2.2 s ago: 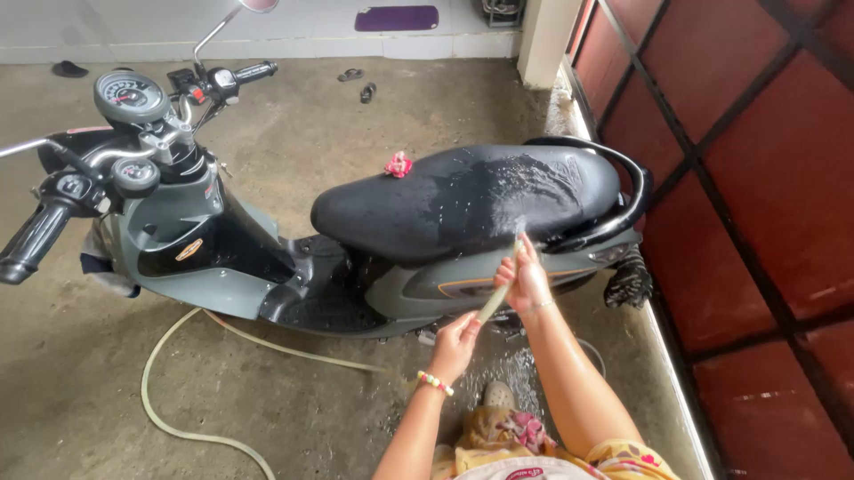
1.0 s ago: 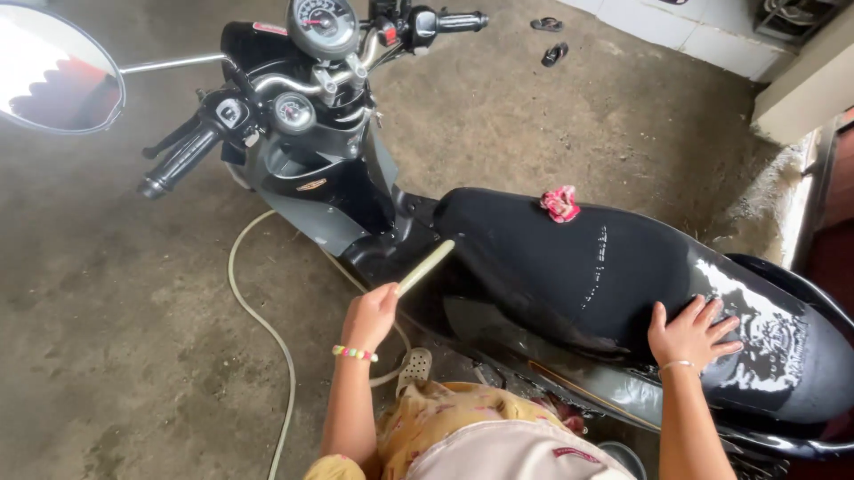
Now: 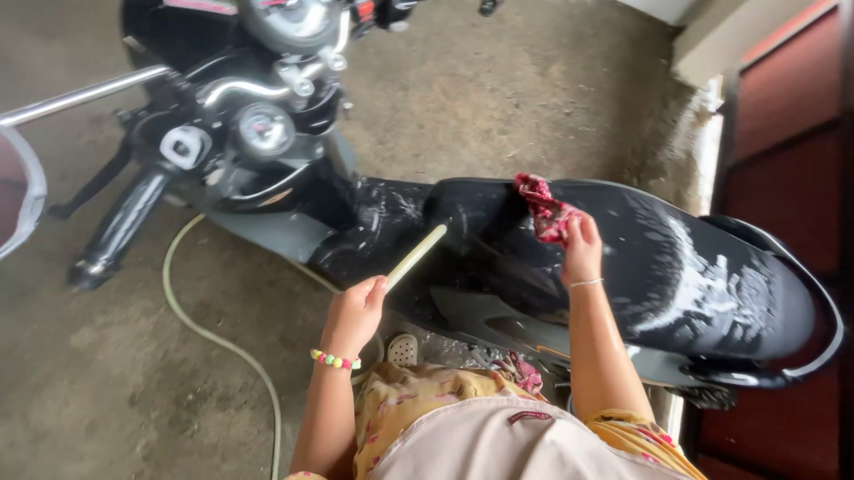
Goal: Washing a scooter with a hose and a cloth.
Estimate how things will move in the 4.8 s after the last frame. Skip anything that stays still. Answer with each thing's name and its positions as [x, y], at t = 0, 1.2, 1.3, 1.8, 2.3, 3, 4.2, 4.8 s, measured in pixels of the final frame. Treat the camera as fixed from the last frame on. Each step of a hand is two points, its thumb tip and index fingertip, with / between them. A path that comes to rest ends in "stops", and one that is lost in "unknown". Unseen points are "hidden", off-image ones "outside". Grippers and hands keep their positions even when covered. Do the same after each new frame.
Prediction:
pale green garden hose: [414, 257] [564, 271] [537, 266] [465, 252] [528, 249] [769, 318] [805, 346] [765, 334]
red and pink patterned cloth: [547, 209] [589, 239] [653, 242] [491, 177] [599, 238] [640, 253] [789, 353] [803, 360]
left hand: [384, 280]/[386, 278] [531, 291]/[526, 286] [505, 290]/[500, 285] [433, 281]/[431, 280] [493, 273]/[489, 269] [728, 325]/[712, 317] [788, 349]/[770, 341] [751, 346]/[736, 336]
right hand: [572, 215]/[566, 209] [604, 273]/[611, 245] [660, 275]/[671, 247] [479, 189]/[478, 167] [611, 265]/[606, 253] [644, 281]/[659, 257] [802, 364]/[798, 352] [797, 354]/[822, 354]

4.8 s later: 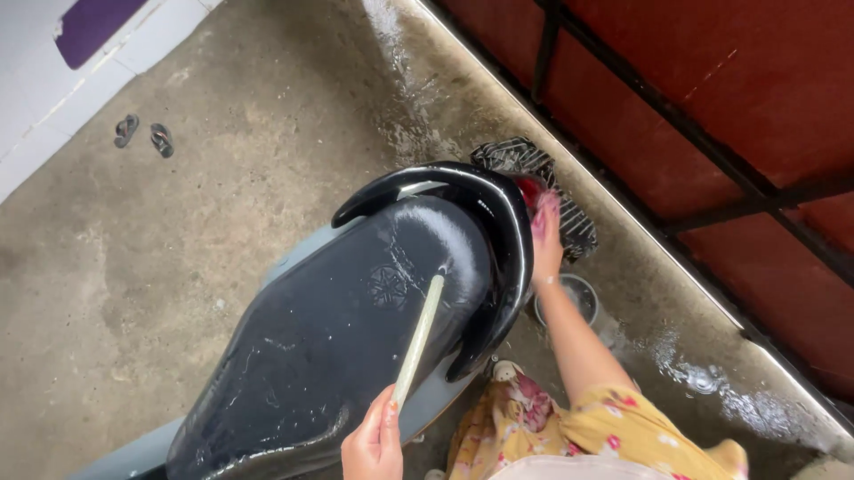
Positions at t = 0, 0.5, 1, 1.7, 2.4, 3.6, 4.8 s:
pale green garden hose: [419, 340] [375, 412] outside outside outside outside outside
red and pink patterned cloth: [542, 216] [457, 267] [355, 329] [248, 421] [328, 309] [389, 251] outside
left hand: [392, 404]/[391, 387] outside/[350, 463] outside outside outside outside outside
right hand: [528, 225]/[543, 200] [536, 296]/[527, 290] [343, 341]/[324, 323] [275, 444]/[250, 425] [314, 349]/[307, 339] [393, 242]/[385, 233] outside

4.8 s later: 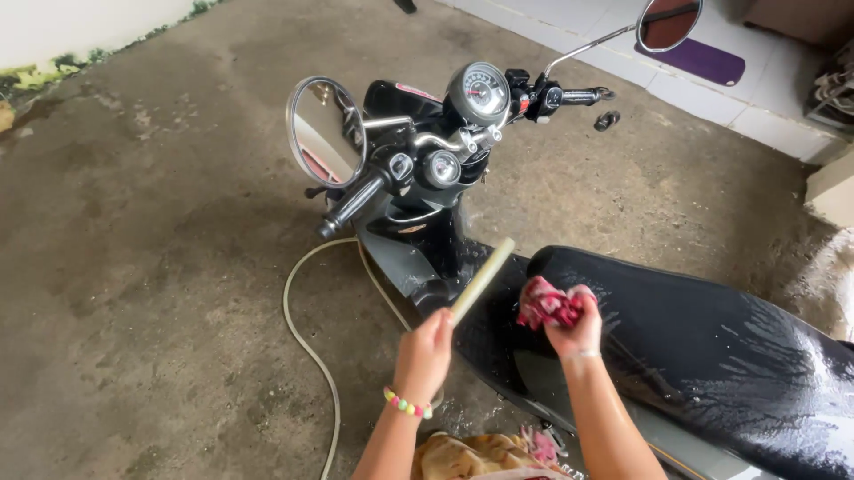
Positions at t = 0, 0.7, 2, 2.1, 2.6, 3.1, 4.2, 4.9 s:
pale green garden hose: [480, 281] [480, 252] [396, 241] [396, 247] [374, 312] [412, 282] [460, 196] [469, 214]
red and pink patterned cloth: [548, 305] [504, 205] [442, 136] [448, 142] [382, 225] [415, 233] [494, 92] [509, 147]
left hand: [444, 317]/[448, 312] [457, 297]/[456, 292] [397, 307]/[390, 294] [394, 312]/[387, 299] [378, 376]/[372, 365] [409, 330]/[404, 325] [452, 254]/[449, 239] [457, 268]/[453, 256]
right hand: [583, 292]/[582, 300] [508, 189]/[505, 185] [455, 139]/[441, 117] [457, 149]/[447, 123] [384, 249]/[369, 234] [423, 235]/[408, 215] [486, 105]/[487, 75] [510, 157]/[504, 136]

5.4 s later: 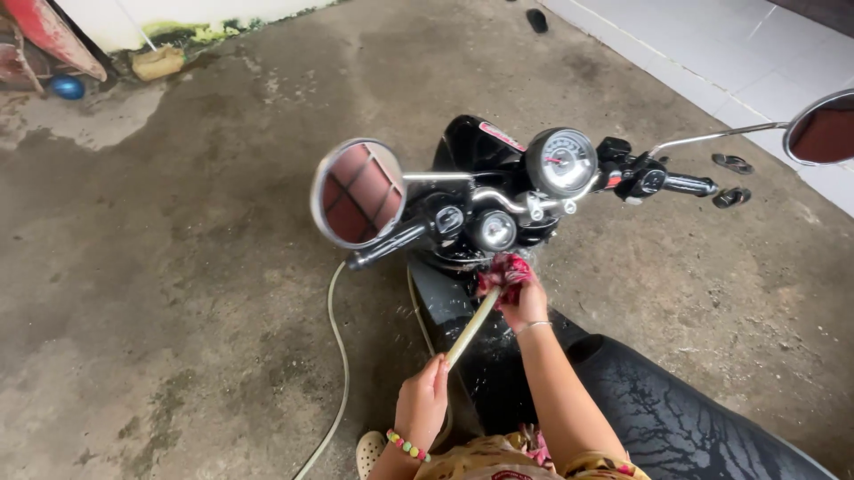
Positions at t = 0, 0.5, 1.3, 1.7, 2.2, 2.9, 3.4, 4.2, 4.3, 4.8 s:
pale green garden hose: [471, 328] [385, 305] [419, 275] [486, 273] [551, 272] [564, 289] [507, 350] [458, 367] [445, 370] [349, 408]
red and pink patterned cloth: [503, 277] [455, 308] [588, 421] [716, 471] outside outside outside outside outside [421, 402]
left hand: [443, 362]/[443, 353] [354, 338]/[360, 330] [389, 302]/[396, 293] [454, 300]/[457, 291] [521, 303]/[522, 292] [544, 303]/[542, 302] [492, 360]/[489, 361] [443, 378]/[441, 384] [428, 380]/[427, 387] [315, 429]/[325, 417]
right hand: [510, 272]/[503, 257] [466, 302]/[463, 289] [603, 420]/[607, 406] [713, 478]/[736, 457] [691, 458]/[713, 446] [696, 457]/[712, 445] [693, 458]/[710, 447] [690, 459]/[697, 453] [685, 460]/[693, 453] [438, 377]/[425, 387]

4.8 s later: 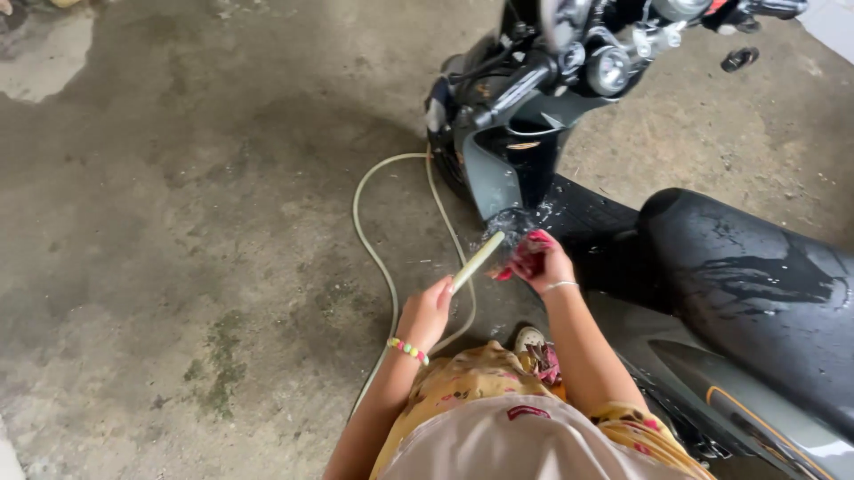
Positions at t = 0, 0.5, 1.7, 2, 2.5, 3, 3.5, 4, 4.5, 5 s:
pale green garden hose: [476, 261] [441, 245] [282, 132] [246, 116] [271, 46] [336, 4] outside outside [342, 50] [355, 97]
red and pink patterned cloth: [528, 255] [481, 216] [383, 143] [355, 139] [359, 132] [374, 137] [350, 68] outside [332, 36] [349, 73]
left hand: [450, 285]/[450, 277] [412, 269]/[414, 260] [251, 145]/[263, 145] [215, 131]/[230, 133] [241, 54]/[253, 60] [308, 8]/[317, 16] outside outside [324, 21]/[334, 36] [348, 68]/[349, 74]
right hand: [542, 228]/[532, 239] [485, 201]/[477, 201] [408, 130]/[391, 123] [369, 132]/[365, 126] [368, 119]/[367, 118] [383, 127]/[384, 130] [363, 62]/[360, 63] outside [340, 39]/[346, 46] [366, 91]/[371, 110]

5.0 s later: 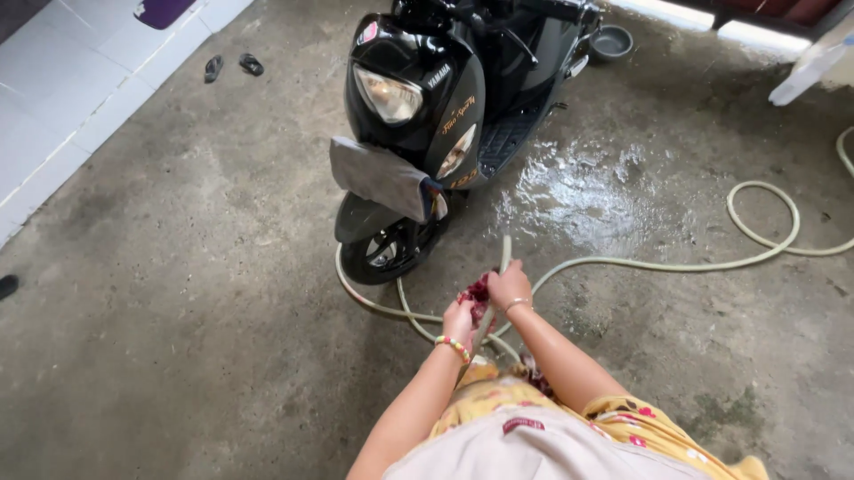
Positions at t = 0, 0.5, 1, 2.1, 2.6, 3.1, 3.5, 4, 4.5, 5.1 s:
pale green garden hose: [499, 283] [494, 292] [496, 313] [473, 327] [473, 330] [469, 323] [476, 321] [483, 317] [484, 315] [480, 321]
red and pink patterned cloth: [478, 295] [462, 321] [434, 305] [417, 311] [416, 306] [414, 301] [415, 285] [436, 241] [430, 279] [426, 280]
left hand: [473, 297]/[478, 295] [470, 312]/[472, 310] [438, 308]/[440, 304] [416, 307]/[419, 305] [417, 303]/[420, 301] [412, 299]/[415, 297] [414, 279]/[415, 274] [438, 239]/[440, 234] [424, 255]/[431, 259] [418, 262]/[423, 263]
right hand: [494, 267]/[510, 260] [497, 242]/[506, 233] [500, 256]/[499, 249] [483, 268]/[486, 263] [482, 270]/[485, 265] [475, 261]/[478, 255] [486, 256]/[488, 252] [491, 253]/[492, 250] [499, 252]/[501, 248] [489, 256]/[491, 250]

